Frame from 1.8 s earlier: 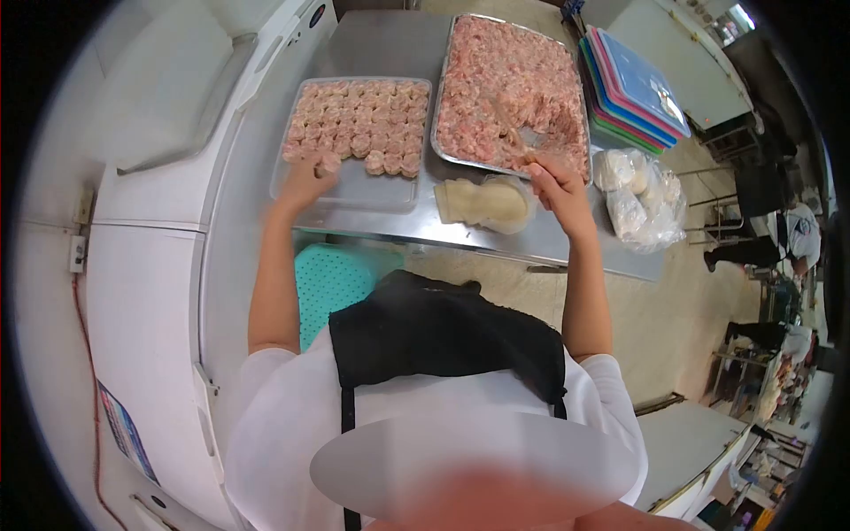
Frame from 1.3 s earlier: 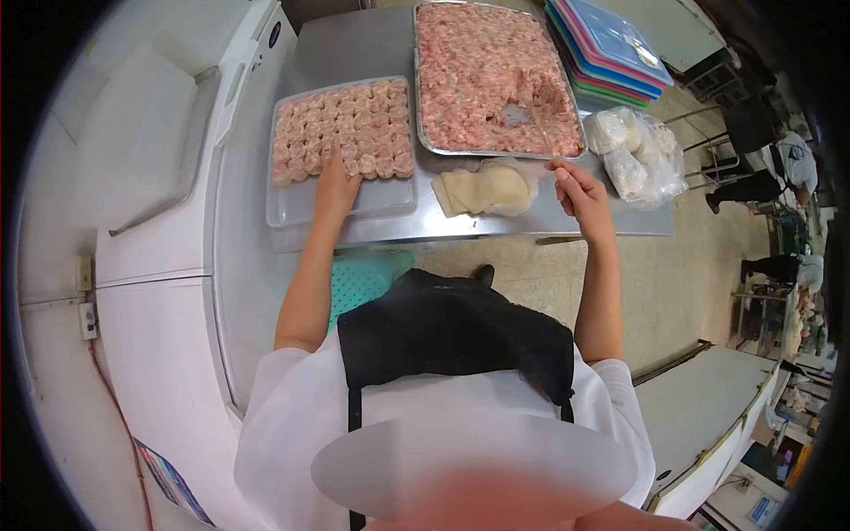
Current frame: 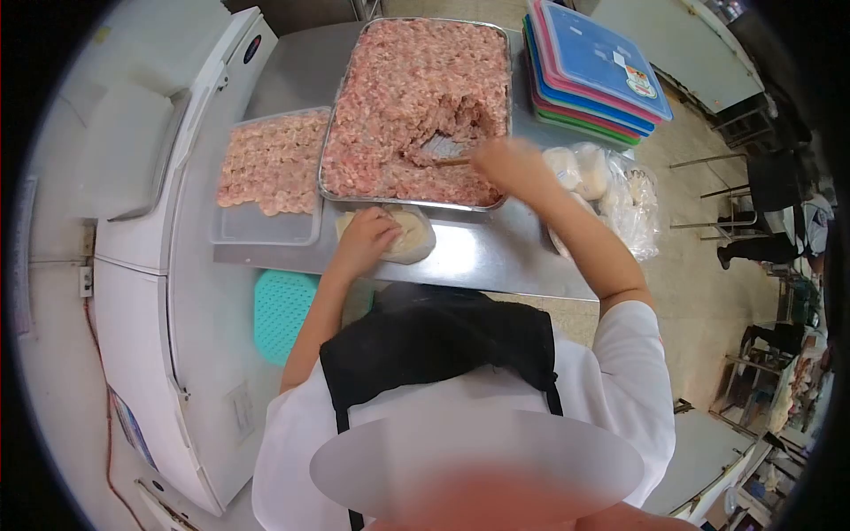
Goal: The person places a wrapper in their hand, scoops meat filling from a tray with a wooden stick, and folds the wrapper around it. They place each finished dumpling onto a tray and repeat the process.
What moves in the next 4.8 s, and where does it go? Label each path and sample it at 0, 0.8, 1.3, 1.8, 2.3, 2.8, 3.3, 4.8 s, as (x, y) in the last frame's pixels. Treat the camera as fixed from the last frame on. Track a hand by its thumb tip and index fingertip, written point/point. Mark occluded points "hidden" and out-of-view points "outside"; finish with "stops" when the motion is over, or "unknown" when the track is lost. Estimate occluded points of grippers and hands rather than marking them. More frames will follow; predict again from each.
wooden stick: (452, 161) (430, 173) (425, 153) (389, 148) (437, 135) (451, 181) (479, 166) (366, 194)
dumpling in round wrapper: (405, 234) (323, 172) (379, 150) (354, 132) (358, 119) (400, 172) (397, 156) (245, 213)
left hand: (397, 236)/(393, 231) (303, 165)/(312, 155) (352, 130)/(378, 127) (313, 102)/(362, 96) (359, 121)/(378, 101) (414, 190)/(420, 160) (418, 174)/(407, 138) (252, 221)/(235, 192)
right hand: (488, 163)/(490, 165) (449, 184)/(456, 186) (434, 172)/(434, 183) (424, 181)/(424, 168) (468, 161)/(463, 153) (477, 191)/(468, 177) (516, 186)/(513, 178) (378, 227)/(382, 215)

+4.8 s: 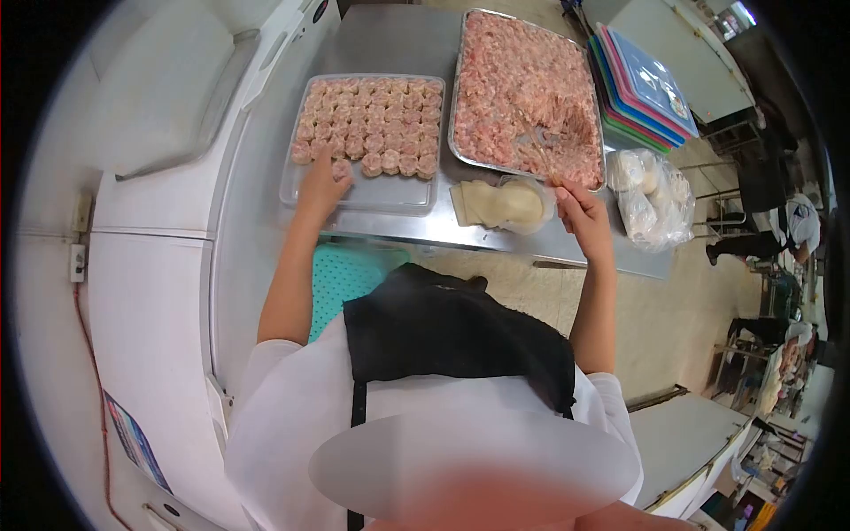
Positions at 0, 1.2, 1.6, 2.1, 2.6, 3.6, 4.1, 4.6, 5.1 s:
wooden stick: (542, 161) (574, 126) (585, 139) (573, 151) (551, 164) (583, 142) (606, 135) (588, 142) (606, 156)
dumpling in round wrapper: hidden (538, 203) (539, 204) (506, 163) (462, 112) (532, 114) (568, 111) (545, 137) (566, 138)
left hand: (348, 180)/(330, 144) (535, 214)/(538, 199) (538, 211)/(532, 205) (503, 154)/(499, 147) (454, 101)/(453, 95) (503, 76)/(529, 88) (586, 127)/(565, 87) (564, 151)/(555, 135) (583, 156)/(577, 130)
right hand: (559, 191)/(550, 182) (591, 137)/(592, 139) (605, 151)/(604, 151) (594, 161)/(594, 162) (570, 173)/(571, 177) (611, 166)/(607, 157) (631, 159)/(617, 157) (618, 164)/(610, 151) (628, 173)/(617, 163)

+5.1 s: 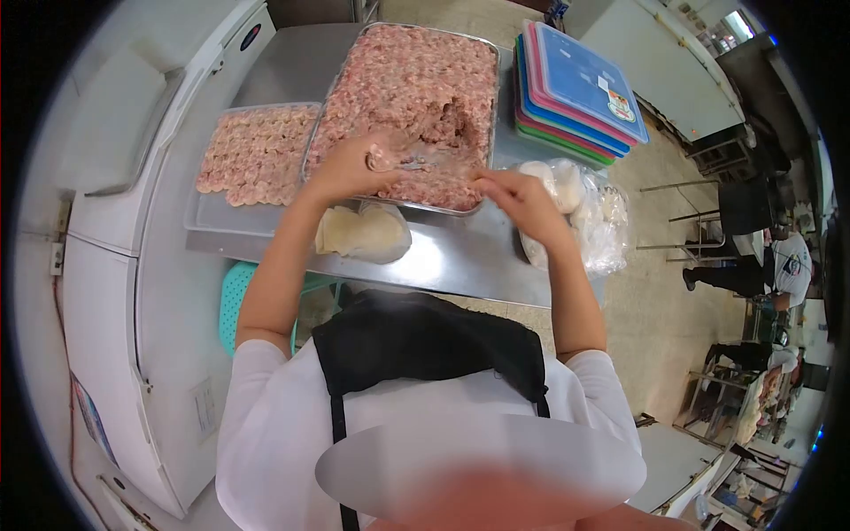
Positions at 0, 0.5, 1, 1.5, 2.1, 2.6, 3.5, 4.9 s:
wooden stick: (449, 170) (421, 160) (320, 161) (330, 180) (402, 150) (462, 110) (425, 148) (411, 173)
dumpling in round wrapper: (382, 157) (364, 150) (224, 180) (220, 201) hidden hidden hidden hidden
dumpling in round wrapper: hidden hidden hidden hidden hidden (379, 231) (362, 208) (347, 156)
left hand: (404, 174)/(404, 143) (379, 175)/(374, 140) (237, 201)/(236, 172) (225, 208)/(209, 177) (223, 200)/(218, 178) (366, 235)/(371, 223) (349, 206)/(348, 206) (338, 138)/(355, 137)
right hand: (477, 189)/(471, 176) (471, 182)/(466, 168) (358, 188)/(359, 173) (344, 214)/(353, 202) (423, 187)/(424, 178) (483, 117)/(487, 119) (458, 160)/(464, 162) (421, 173)/(424, 194)

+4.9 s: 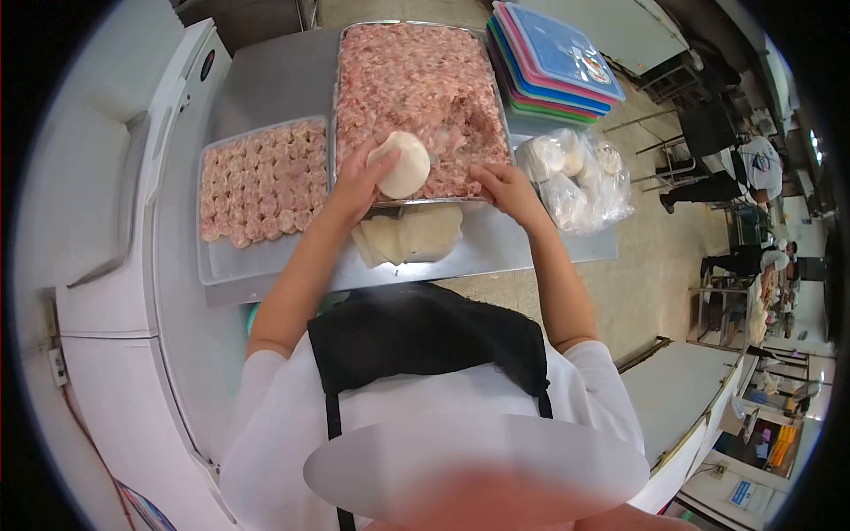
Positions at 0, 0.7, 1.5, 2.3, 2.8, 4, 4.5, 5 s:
wooden stick: (460, 170) (448, 146) (481, 149) (499, 140) (471, 149) (379, 184) (323, 197) (437, 176)
dumpling in round wrapper: (401, 165) (400, 133) (437, 142) (433, 153) (417, 142) (358, 171) (254, 203) (222, 251)
left hand: (391, 147)/(400, 144) (359, 105)/(399, 98) (467, 166)/(458, 137) (461, 168)/(448, 124) (448, 150)/(428, 132) (376, 193)/(368, 163) (274, 218)/(258, 192) (229, 257)/(205, 234)
right hand: (473, 169)/(474, 187) (490, 171)/(487, 160) (519, 167)/(507, 174) (537, 151)/(525, 146) (511, 169)/(504, 157) (440, 205)/(438, 191) (362, 212)/(361, 199) (449, 208)/(440, 203)

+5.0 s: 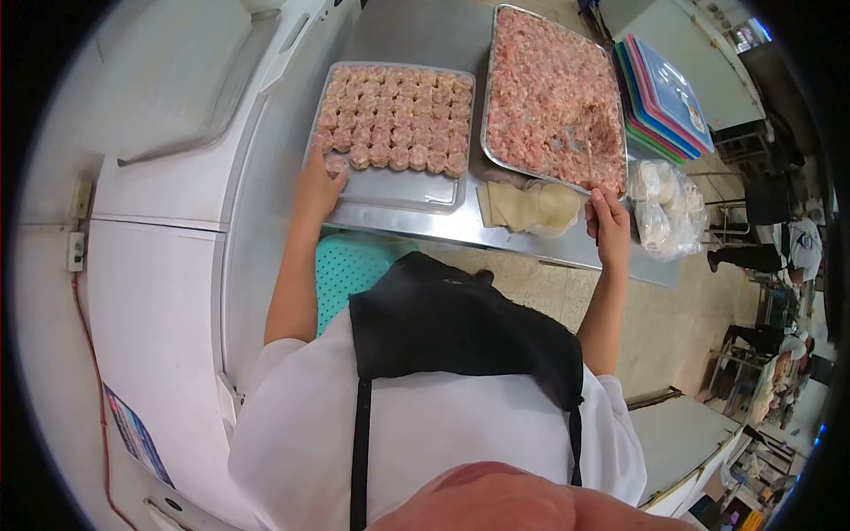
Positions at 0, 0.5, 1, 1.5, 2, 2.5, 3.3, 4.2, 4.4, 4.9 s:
wooden stick: (590, 162) (605, 144) (604, 160) (597, 162) (588, 163) (585, 168) (581, 138) (638, 160) (618, 176) (621, 171)
dumpling in round wrapper: hidden hidden (571, 209) (569, 210) (529, 148) (520, 104) (554, 110) (555, 128) (550, 131) (604, 162)
left hand: (344, 173)/(324, 141) (339, 162)/(334, 132) (561, 203)/(569, 195) (569, 206)/(563, 204) (522, 136)/(520, 134) (519, 88)/(520, 89) (529, 71)/(552, 88) (577, 146)/(558, 124) (574, 148)/(551, 118) (610, 181)/(615, 157)
right hand: (595, 191)/(583, 186) (618, 176)/(608, 182) (615, 179)/(614, 181) (607, 175)/(607, 176) (599, 172)/(597, 170) (597, 178)/(599, 184) (606, 178)/(603, 163) (661, 178)/(659, 178) (642, 193)/(643, 198) (648, 192)/(640, 181)

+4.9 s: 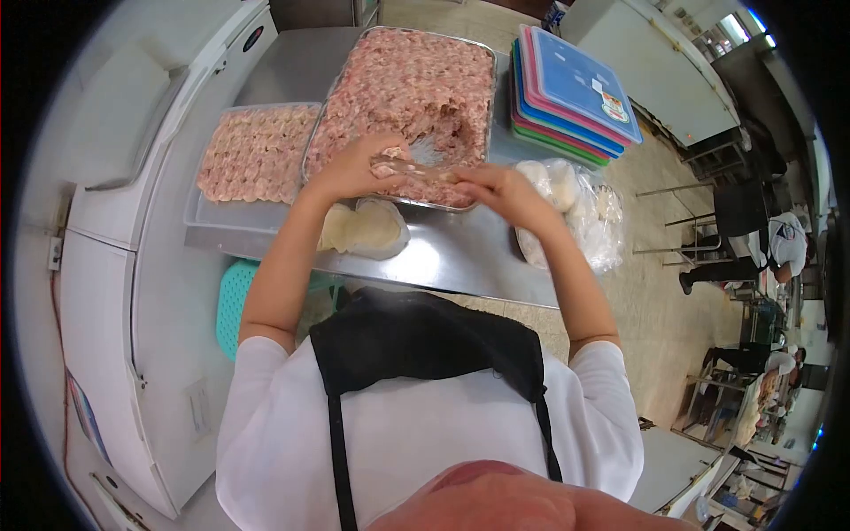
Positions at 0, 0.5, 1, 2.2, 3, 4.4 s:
wooden stick: (418, 169) (430, 156) (376, 187) (347, 209) (336, 199) (465, 165)
dumpling in round wrapper: (389, 162) (384, 157) (342, 166) (185, 200) (194, 195) hidden
left hand: (399, 182)/(409, 154) (402, 171)/(393, 148) (351, 191)/(360, 150) (190, 207)/(183, 186) (196, 200)/(191, 184) (373, 138)/(387, 126)
right hand: (462, 187)/(457, 176) (479, 179)/(476, 168) (411, 202)/(413, 187) (352, 239)/(357, 232) (338, 243)/(344, 232) (484, 193)/(483, 187)

